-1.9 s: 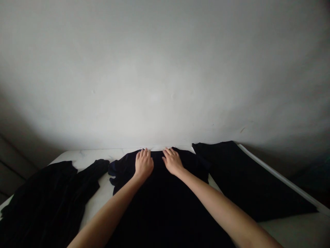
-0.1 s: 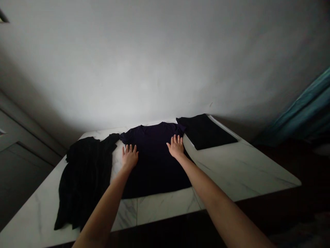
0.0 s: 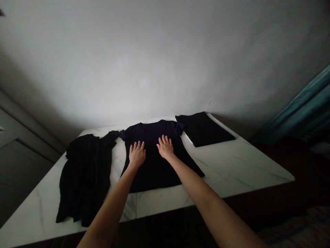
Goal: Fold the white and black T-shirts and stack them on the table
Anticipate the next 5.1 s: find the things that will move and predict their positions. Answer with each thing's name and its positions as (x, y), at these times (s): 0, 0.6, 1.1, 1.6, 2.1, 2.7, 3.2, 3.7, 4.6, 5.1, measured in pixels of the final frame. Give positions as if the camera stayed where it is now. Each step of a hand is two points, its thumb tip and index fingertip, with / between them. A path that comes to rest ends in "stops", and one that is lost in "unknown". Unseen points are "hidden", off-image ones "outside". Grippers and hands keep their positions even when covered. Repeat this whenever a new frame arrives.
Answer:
dark navy T-shirt: (153, 154) (153, 154) (153, 154) (153, 154) (155, 156) (157, 162) (157, 160) (157, 160) (158, 156) (157, 156)
left hand: (144, 150)/(143, 143) (138, 169)/(137, 158) (152, 168)/(153, 157) (139, 194)/(143, 178) (120, 185)/(119, 179) (119, 193)/(121, 190) (146, 135)/(141, 130) (135, 134)/(135, 130) (133, 128)/(130, 129) (126, 132)/(123, 133)
right hand: (157, 144)/(160, 138) (173, 157)/(174, 148) (153, 165)/(150, 157) (183, 165)/(182, 157) (194, 163)/(194, 162) (201, 170)/(201, 168) (161, 129)/(164, 126) (160, 128)/(163, 123) (136, 135)/(135, 130) (128, 132)/(124, 129)

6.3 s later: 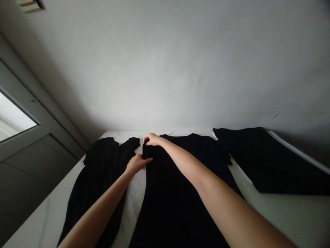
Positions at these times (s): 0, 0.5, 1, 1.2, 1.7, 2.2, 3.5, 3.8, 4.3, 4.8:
dark navy T-shirt: (183, 183) (186, 190) (194, 192) (195, 194) (196, 196) (197, 193) (192, 191) stops
left hand: (152, 158)/(146, 162) (148, 210)/(151, 200) (171, 244)/(182, 237) (176, 247)/(187, 240) outside outside (166, 135)/(166, 134) (167, 136)/(166, 135) (167, 135)/(167, 135) (169, 138)/(171, 137)
right hand: (148, 145)/(143, 145) (166, 140)/(162, 140) (176, 142)/(171, 141) (176, 144)/(171, 141) (173, 140)/(172, 143) (174, 141)/(172, 140) (181, 147)/(179, 138) (179, 148)/(181, 140) (179, 150)/(174, 143) (177, 149)/(172, 143)

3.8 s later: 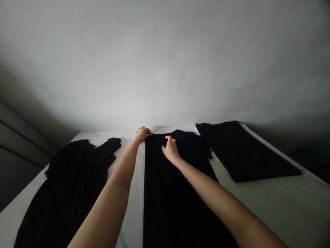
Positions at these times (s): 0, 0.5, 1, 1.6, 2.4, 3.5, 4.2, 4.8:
dark navy T-shirt: (178, 187) (178, 187) (179, 189) (178, 191) (178, 188) (184, 192) (187, 198) (181, 188)
left hand: (150, 134)/(150, 134) (151, 133)/(151, 133) (153, 137)/(155, 136) (154, 148)/(155, 142) (147, 140)/(150, 133) (159, 158)/(165, 151) (169, 161)/(167, 149) (211, 147)/(207, 137)
right hand: (163, 146)/(164, 138) (162, 149)/(158, 142) (160, 148)/(156, 142) (165, 144)/(168, 140) (151, 144)/(153, 138) (138, 198)/(144, 175) outside/(151, 222) (230, 212)/(229, 209)

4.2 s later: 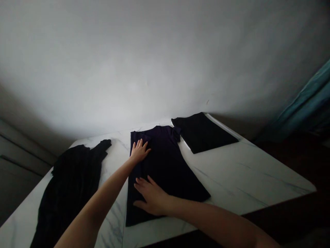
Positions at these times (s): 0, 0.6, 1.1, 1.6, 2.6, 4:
dark navy T-shirt: (161, 171) (158, 166) (157, 167) (151, 168) (153, 167) (152, 164)
left hand: (149, 149)/(148, 142) (181, 134)/(178, 128) (169, 125)/(169, 125) unknown
right hand: (133, 202)/(133, 186) (188, 174)/(189, 172) (184, 178)/(181, 176) (170, 190)/(162, 180) (170, 181)/(167, 180) (154, 132)/(155, 128)

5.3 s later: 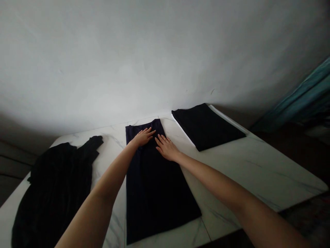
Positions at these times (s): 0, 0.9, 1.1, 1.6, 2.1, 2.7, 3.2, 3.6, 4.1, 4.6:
dark navy T-shirt: (154, 174) (153, 172) (152, 173) (153, 172) (153, 171) (152, 171) (152, 169) (151, 162) (153, 171) (152, 170)
left hand: (152, 137)/(155, 131) (169, 150)/(169, 140) (171, 156)/(172, 145) (179, 203)/(186, 184) (141, 148)/(144, 144) (144, 144)/(147, 144) (145, 137)/(146, 129) (146, 139)/(147, 131) (144, 142)/(146, 133) (155, 202)/(152, 178)
right hand: (156, 148)/(155, 139) (179, 237)/(169, 199) (186, 246)/(171, 211) (154, 147)/(148, 140) (151, 141)/(148, 139) (149, 137)/(146, 135) (148, 134)/(147, 127) (146, 135)/(146, 129) (149, 138)/(151, 132) (162, 190)/(164, 168)

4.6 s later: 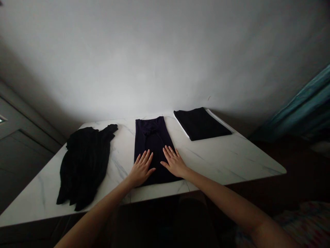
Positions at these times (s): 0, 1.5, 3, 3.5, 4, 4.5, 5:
dark navy T-shirt: (154, 148) (154, 149) (150, 129) stops
left hand: (154, 169)/(153, 153) (135, 178)/(146, 178) (135, 114)/(137, 115) (139, 117)/(141, 119) (141, 120)/(138, 120) (138, 123)/(136, 123) (137, 119)/(136, 121)
right hand: (160, 162)/(163, 149) (177, 178)/(171, 171) (159, 113)/(157, 116) unknown

